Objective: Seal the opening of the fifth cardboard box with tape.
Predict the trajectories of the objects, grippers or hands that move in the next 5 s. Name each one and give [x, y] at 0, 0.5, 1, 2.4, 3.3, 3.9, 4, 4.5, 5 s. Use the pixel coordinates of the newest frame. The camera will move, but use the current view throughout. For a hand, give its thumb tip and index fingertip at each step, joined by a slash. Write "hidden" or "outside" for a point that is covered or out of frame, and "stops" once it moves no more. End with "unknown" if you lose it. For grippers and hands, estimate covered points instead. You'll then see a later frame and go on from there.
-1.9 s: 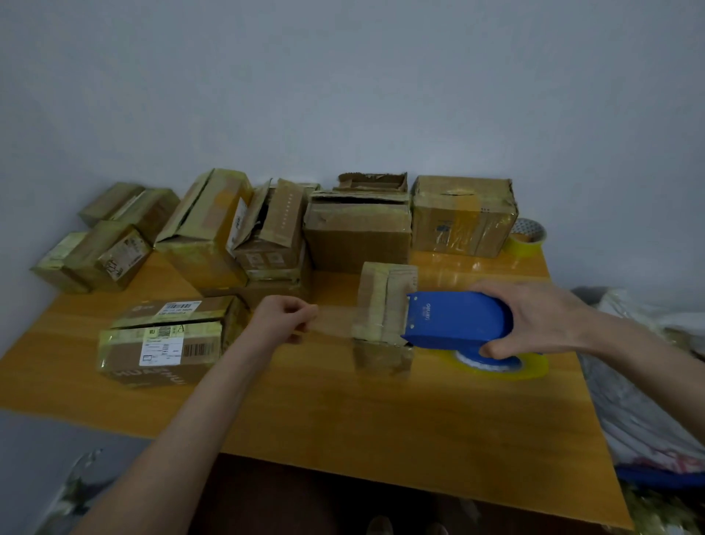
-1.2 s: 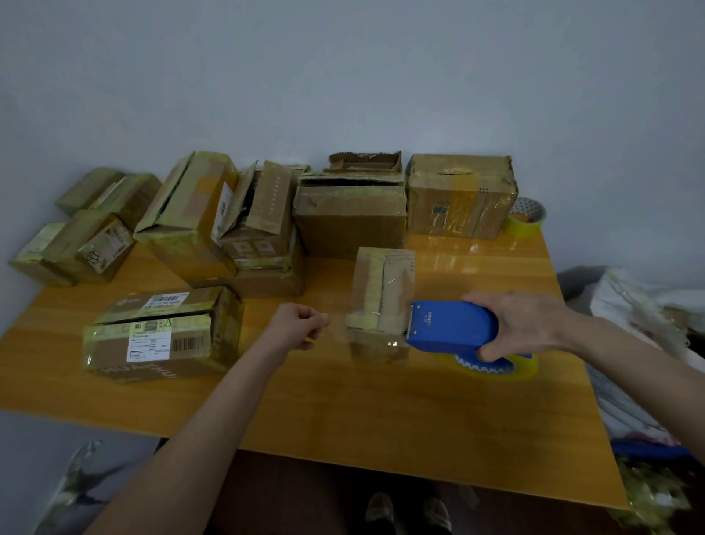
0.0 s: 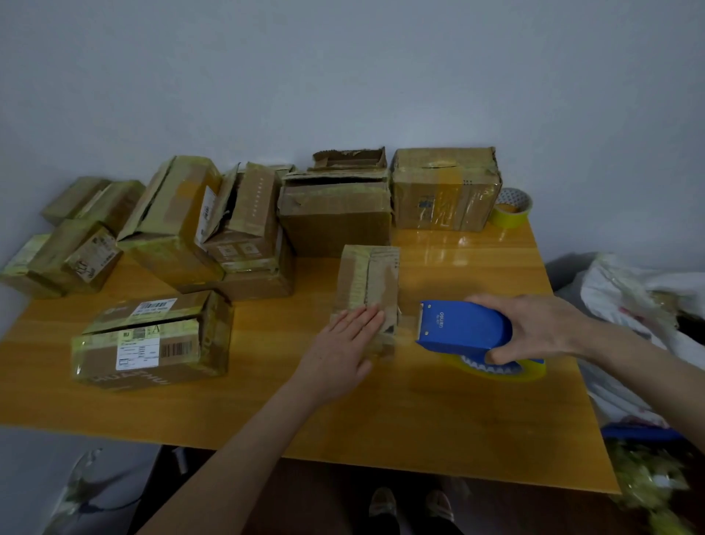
blue tape dispenser with yellowish tape roll: [478, 336] [477, 341] [459, 344] [450, 323] stops
left hand: [373, 352]/[383, 304] [372, 354]/[384, 305] [372, 354]/[384, 305] [346, 313]/[326, 292] [343, 336]/[331, 317] [358, 337]/[342, 295] [355, 336]/[332, 293] [337, 332]/[338, 313] [344, 292]/[332, 290]
right hand: [480, 356]/[455, 297] [485, 364]/[457, 306] [454, 359]/[431, 323] [363, 316]/[395, 282] [373, 339]/[386, 310] [380, 350]/[381, 300] [379, 341]/[377, 306] [380, 338]/[373, 308] [370, 302]/[387, 291]

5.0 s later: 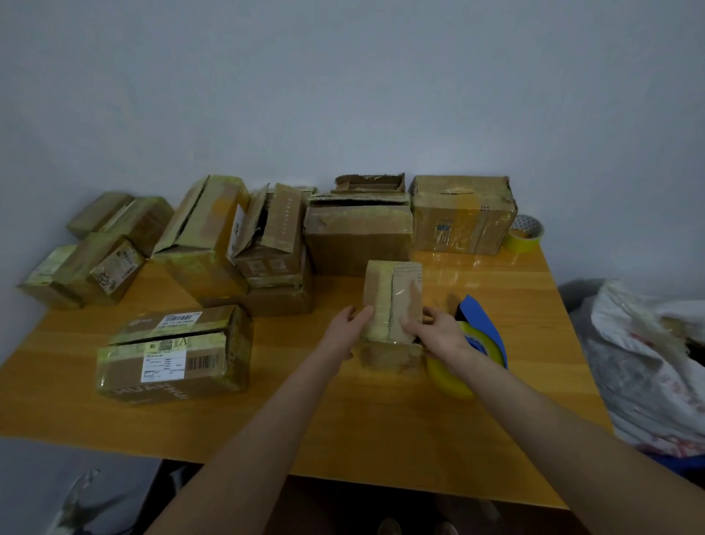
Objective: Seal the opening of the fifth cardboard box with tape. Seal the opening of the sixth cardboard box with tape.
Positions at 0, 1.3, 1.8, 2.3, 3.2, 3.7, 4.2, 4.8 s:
small narrow taped cardboard box: [392, 313] [38, 111] [102, 196] [142, 212] [147, 220] stops
medium plain oblong cardboard box: [359, 234] [359, 234] [359, 234] [359, 234] [359, 234] [358, 231] [365, 236] [374, 286]
left hand: [372, 308]/[356, 307] [11, 144]/[22, 124] [80, 204]/[81, 197] [119, 221]/[117, 213] [187, 181]/[184, 164] [315, 219]/[304, 193] [367, 231]/[353, 209] [381, 280]/[363, 274]
right hand: [398, 319]/[411, 309] [70, 135]/[89, 111] [104, 199]/[125, 193] [141, 219]/[164, 206] [216, 184]/[233, 162] [357, 222]/[392, 207] [408, 226]/[409, 230] [438, 285]/[441, 295]

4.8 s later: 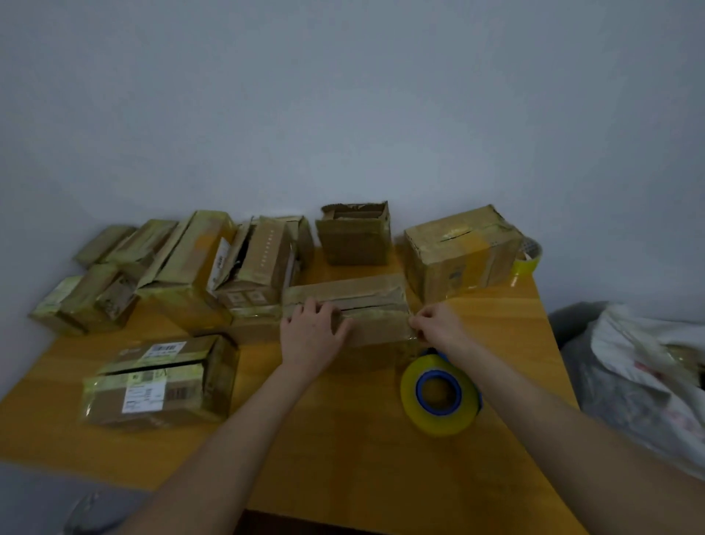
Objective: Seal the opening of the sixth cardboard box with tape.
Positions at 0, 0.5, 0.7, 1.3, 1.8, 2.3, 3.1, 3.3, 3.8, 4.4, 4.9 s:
blue tape dispenser with yellowish tape roll: [441, 392] [441, 392] [438, 389] [486, 399] [493, 349] [414, 316] [394, 310] [385, 308] [381, 311] [380, 318] [384, 328]
medium plain oblong cardboard box: [350, 318] [352, 320] [349, 320] [346, 320] [357, 331] [398, 365] [396, 370] stops
left hand: [349, 314]/[335, 307] [328, 320]/[310, 284] [367, 322]/[336, 269] [344, 347]/[340, 286] [344, 362]/[354, 297] [361, 386]/[361, 320] [325, 302]/[329, 307] [343, 293]/[360, 323] [342, 300]/[345, 312] [298, 301]/[299, 309] [317, 343]/[316, 351]
right hand: [410, 318]/[411, 328] [425, 330]/[452, 314] [443, 395]/[477, 370] [494, 399]/[507, 381] [486, 340]/[500, 326] [415, 327]/[409, 285] [403, 318]/[387, 279] [397, 319]/[379, 275] [389, 326]/[374, 282] [377, 328]/[369, 285] [371, 336]/[368, 297]

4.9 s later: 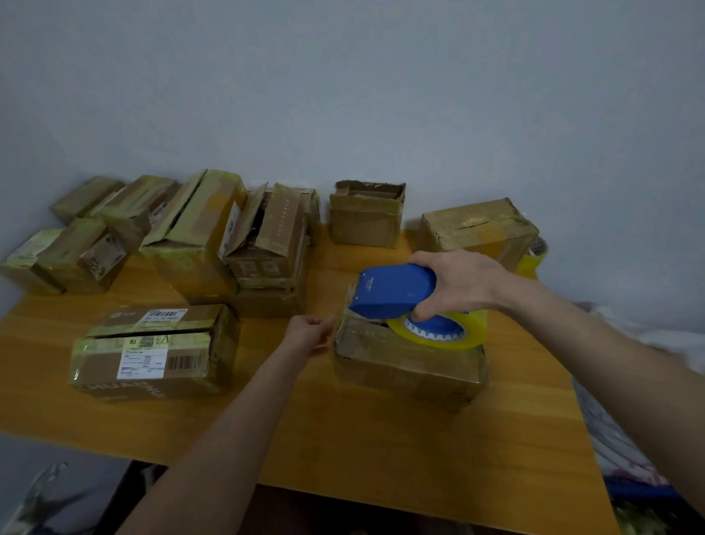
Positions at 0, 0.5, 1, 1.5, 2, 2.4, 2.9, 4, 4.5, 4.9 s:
blue tape dispenser with yellowish tape roll: [424, 306] [425, 306] [445, 312] [500, 325] [476, 313] [519, 328] [521, 354] [548, 400] [554, 413] [530, 394]
medium plain oblong cardboard box: [410, 349] [410, 349] [410, 349] [418, 351] [406, 349] [410, 349] [391, 343] [395, 338] stops
left hand: [334, 318]/[331, 327] [380, 345]/[373, 308] [376, 345]/[368, 301] [402, 370]/[388, 295] [394, 365]/[389, 308] [398, 369]/[392, 308] [369, 373]/[374, 313] [473, 400]/[475, 337] [477, 403]/[474, 342] [471, 400]/[476, 345]
right hand: [408, 313]/[404, 274] [402, 311]/[397, 266] [426, 313]/[421, 274] [488, 328]/[469, 294] [456, 317]/[442, 273] [517, 337]/[490, 296] [530, 376]/[503, 331] [542, 421]/[533, 364] [557, 433]/[540, 375] [518, 404]/[498, 364]

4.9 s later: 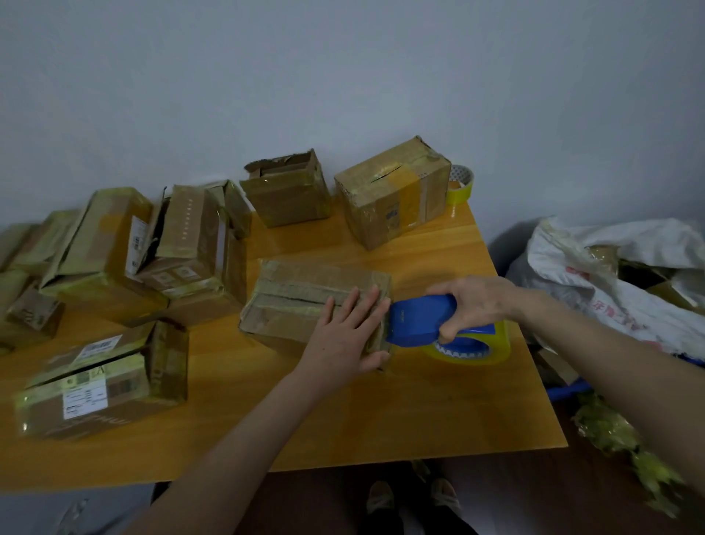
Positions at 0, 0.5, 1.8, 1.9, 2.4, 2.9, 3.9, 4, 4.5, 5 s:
blue tape dispenser with yellowish tape roll: [449, 329] [463, 327] [408, 269] [402, 260] [373, 269] [364, 284] [374, 283] [372, 286] [365, 283] [356, 281]
medium plain oblong cardboard box: [315, 309] [315, 309] [313, 296] [314, 292] [296, 298] stops
left hand: [390, 351]/[387, 296] [384, 348]/[386, 295] [294, 341]/[323, 297] [288, 335]/[321, 297] [297, 248]/[327, 267] [319, 267]/[331, 277] [323, 276]/[332, 268] [326, 278]/[335, 270] [324, 274]/[333, 269] [316, 278]/[313, 282]
right hand: [437, 341]/[420, 308] [442, 323]/[440, 305] [396, 280]/[405, 248] [399, 274]/[402, 239] [387, 281]/[369, 241] [381, 311]/[364, 256] [392, 301]/[371, 258] [389, 310]/[369, 260] [379, 306]/[365, 257] [362, 288]/[353, 253]

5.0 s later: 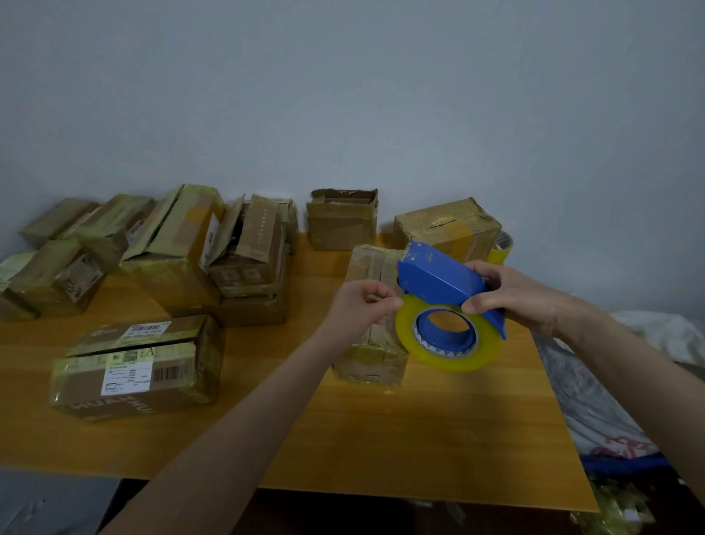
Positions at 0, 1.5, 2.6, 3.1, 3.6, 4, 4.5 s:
blue tape dispenser with yellowish tape roll: [449, 308] [450, 326] [461, 315] [441, 331] [474, 349] [473, 361] [456, 357]
left hand: [402, 299]/[399, 302] [377, 302]/[381, 312] [372, 291]/[405, 320] [374, 312]/[378, 319] [309, 310]/[308, 320] [312, 323]/[312, 333] [326, 334]/[324, 349]
right hand: [465, 313]/[442, 283] [453, 343]/[439, 305] [482, 340]/[451, 294] [441, 360]/[435, 302] [476, 370]/[460, 316] [476, 379]/[461, 332] [463, 378]/[443, 337]

